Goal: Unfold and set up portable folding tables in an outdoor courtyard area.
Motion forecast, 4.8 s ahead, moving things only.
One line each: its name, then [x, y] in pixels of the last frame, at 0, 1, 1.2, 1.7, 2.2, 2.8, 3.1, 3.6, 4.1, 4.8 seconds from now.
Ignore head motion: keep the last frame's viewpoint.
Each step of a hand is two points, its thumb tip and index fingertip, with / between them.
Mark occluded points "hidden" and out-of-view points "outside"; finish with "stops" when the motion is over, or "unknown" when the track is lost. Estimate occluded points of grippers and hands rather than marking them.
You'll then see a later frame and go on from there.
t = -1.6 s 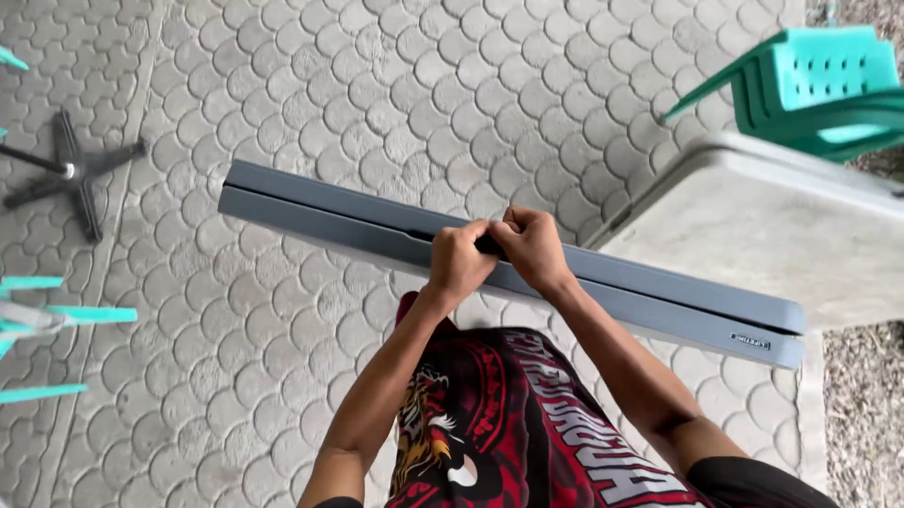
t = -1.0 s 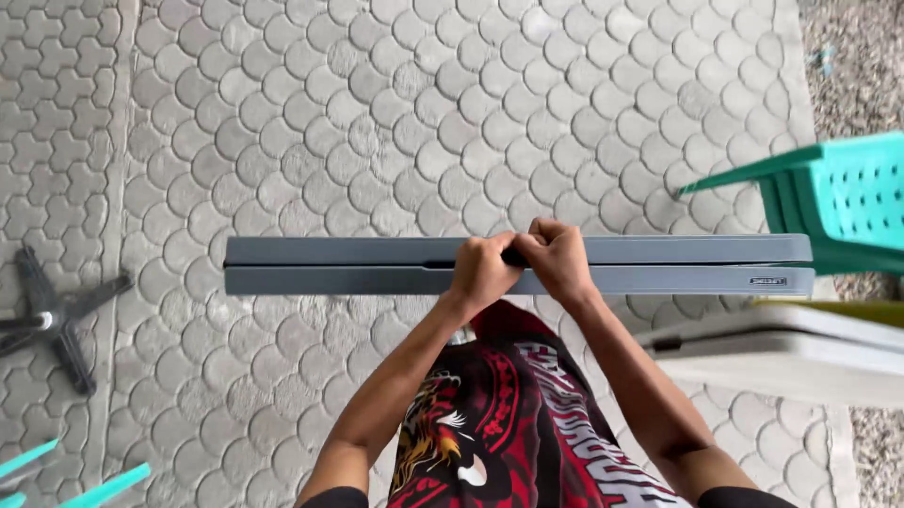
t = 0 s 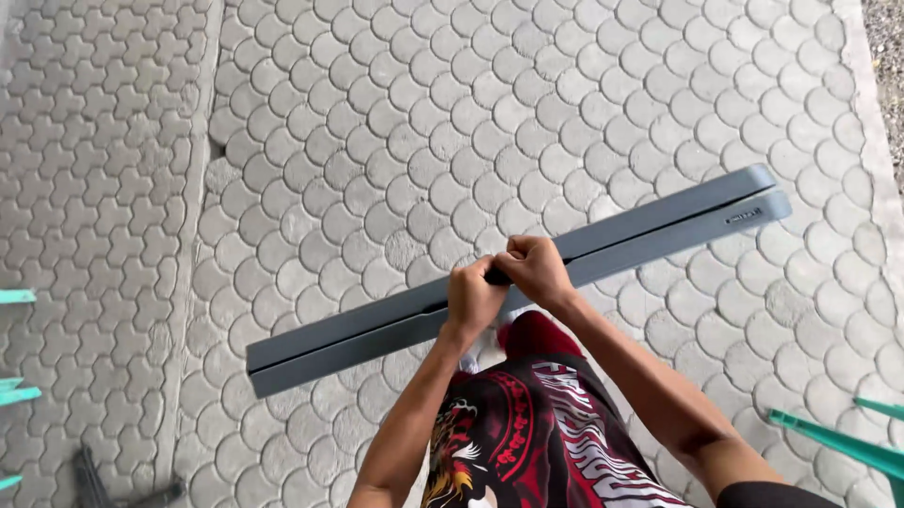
blue-gray folding table: [517, 279] outside outside outside outside outside outside outside outside outside
left hand: [507, 272]/[502, 278] outside outside outside outside outside outside outside outside outside
right hand: [500, 261]/[518, 272] outside outside outside outside outside outside outside outside outside

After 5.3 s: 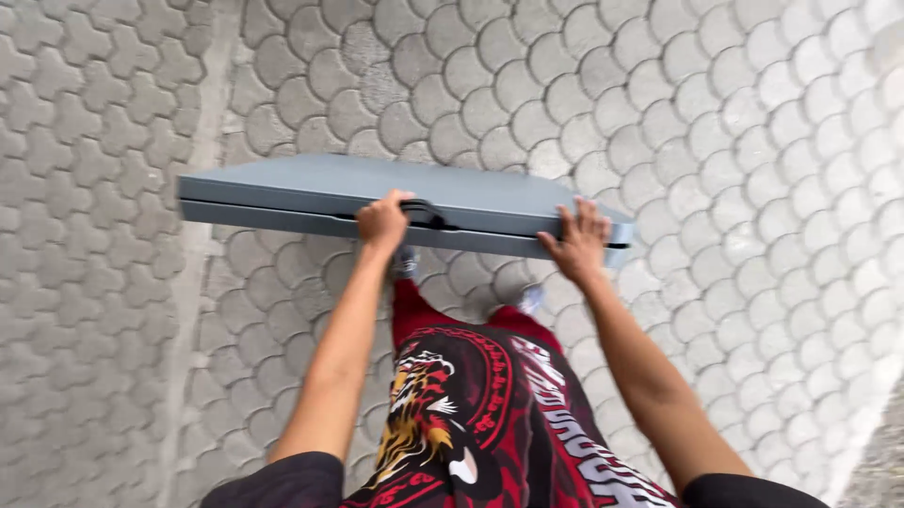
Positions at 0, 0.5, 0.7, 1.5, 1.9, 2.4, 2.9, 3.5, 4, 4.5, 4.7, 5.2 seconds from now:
blue-gray folding table: [407, 200] [394, 195] [389, 181] [492, 122] [532, 116] [523, 112] [511, 123] [492, 212] [467, 267] [438, 191] [442, 179] [421, 113]
left hand: [406, 205]/[402, 207] [454, 203]/[402, 178] [459, 173]/[397, 154] [610, 152]/[552, 173] [619, 135]/[573, 159] [627, 134]/[581, 155] [615, 150]/[573, 172] [571, 247]/[531, 260] [521, 358]/[486, 362] [539, 287]/[515, 310] [575, 161]/[551, 167] outside/[544, 22]
right hand: [539, 236]/[559, 210] [554, 218]/[558, 183] [556, 202]/[554, 165] [621, 153]/[576, 117] [625, 136]/[589, 100] [633, 133]/[592, 102] [617, 152]/[579, 124] [587, 224]/[554, 195] [632, 94]/[593, 65] [620, 100]/[590, 70] [619, 98]/[590, 73] outside

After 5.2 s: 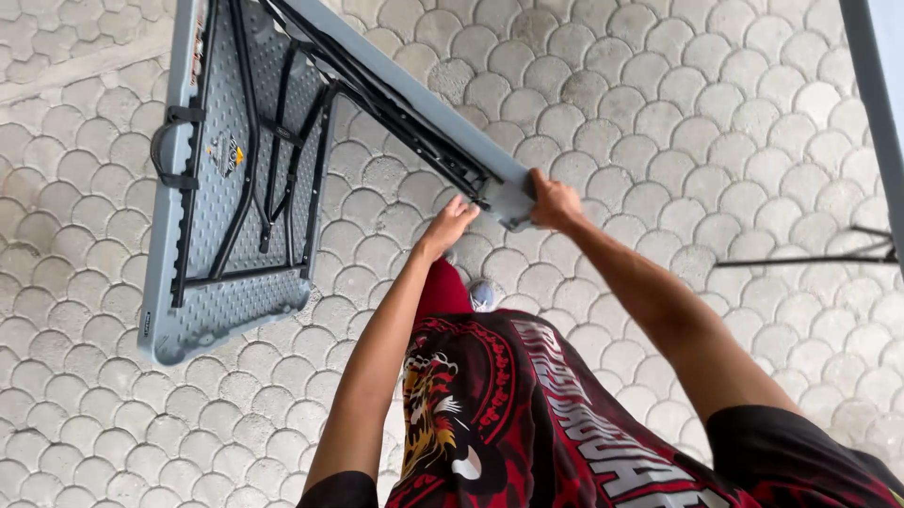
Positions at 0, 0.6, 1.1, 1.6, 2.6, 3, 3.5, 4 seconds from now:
blue-gray folding table: [290, 127] [314, 22] [353, 17] [321, 19] outside outside outside [301, 83]
left hand: [477, 207]/[455, 196] [523, 49]/[502, 7] [511, 55]/[491, 63] [443, 138]/[431, 140] [208, 30]/[192, 33] [223, 76]/[190, 60] [226, 79]/[194, 60] [230, 100]/[189, 71]
right hand: [535, 210]/[531, 180] [617, 71]/[615, 49] [626, 33]/outside [498, 107]/[485, 107] outside [258, 12]/[264, 10] outside/[266, 4] [385, 50]/[388, 50]

